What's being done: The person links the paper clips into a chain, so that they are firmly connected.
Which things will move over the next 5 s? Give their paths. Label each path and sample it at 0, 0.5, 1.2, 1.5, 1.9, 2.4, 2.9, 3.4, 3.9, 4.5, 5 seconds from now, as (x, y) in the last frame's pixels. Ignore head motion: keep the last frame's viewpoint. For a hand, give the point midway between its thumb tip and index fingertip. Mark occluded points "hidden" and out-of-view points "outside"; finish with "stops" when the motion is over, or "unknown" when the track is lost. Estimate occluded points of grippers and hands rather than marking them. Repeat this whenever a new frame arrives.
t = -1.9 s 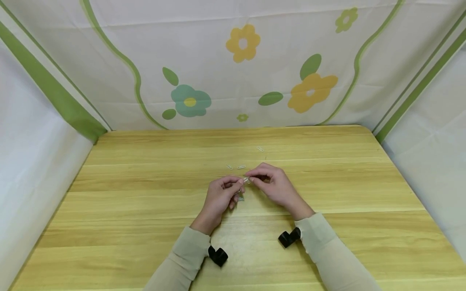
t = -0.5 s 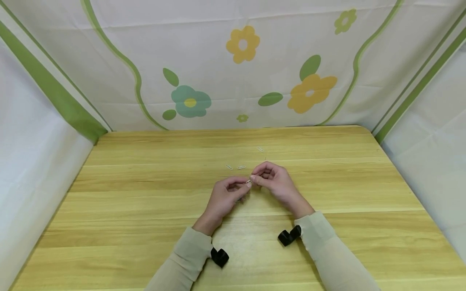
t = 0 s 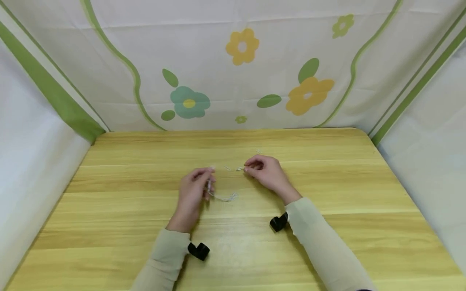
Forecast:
paper clip chain: (217, 196) (143, 171) (229, 181) (236, 184) stops
white paper clip: (241, 170) (240, 172) (261, 169) (255, 169) (250, 168) (249, 168) (248, 172) (248, 173) (253, 170) stops
left hand: (212, 172) (142, 158) (236, 170) (243, 173) stops
right hand: (244, 169) (241, 173) (263, 169) (257, 168) (253, 170) (253, 171) (248, 177) (249, 177) (253, 168) stops

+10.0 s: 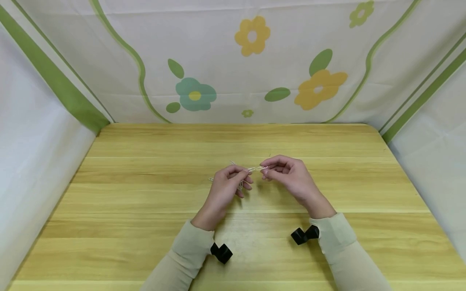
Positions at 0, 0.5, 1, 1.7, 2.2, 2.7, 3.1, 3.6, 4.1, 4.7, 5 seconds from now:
paper clip chain: (241, 185) (242, 186) (243, 186) (244, 185) (244, 185) (245, 185) (245, 185) (241, 186) (252, 183) (233, 188) (211, 187)
left hand: (250, 173) (252, 174) (252, 175) (253, 177) (253, 175) (253, 175) (254, 176) (252, 174) (257, 178) (239, 168) (193, 162)
right hand: (263, 170) (266, 169) (262, 173) (260, 172) (261, 170) (261, 169) (260, 170) (256, 172) (265, 166) (253, 162) (236, 163)

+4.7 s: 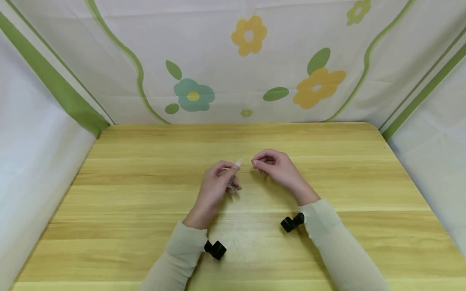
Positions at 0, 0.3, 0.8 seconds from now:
paper clip chain: (232, 188) (211, 188) (154, 186)
left hand: (237, 168) (192, 163) (122, 161)
right hand: (252, 162) (235, 163) (235, 168)

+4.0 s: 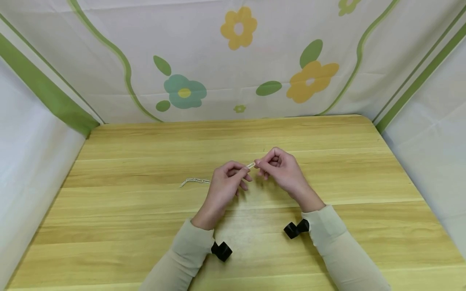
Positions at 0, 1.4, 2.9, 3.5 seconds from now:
right hand: (260, 164) (260, 161) (255, 164) (251, 166)

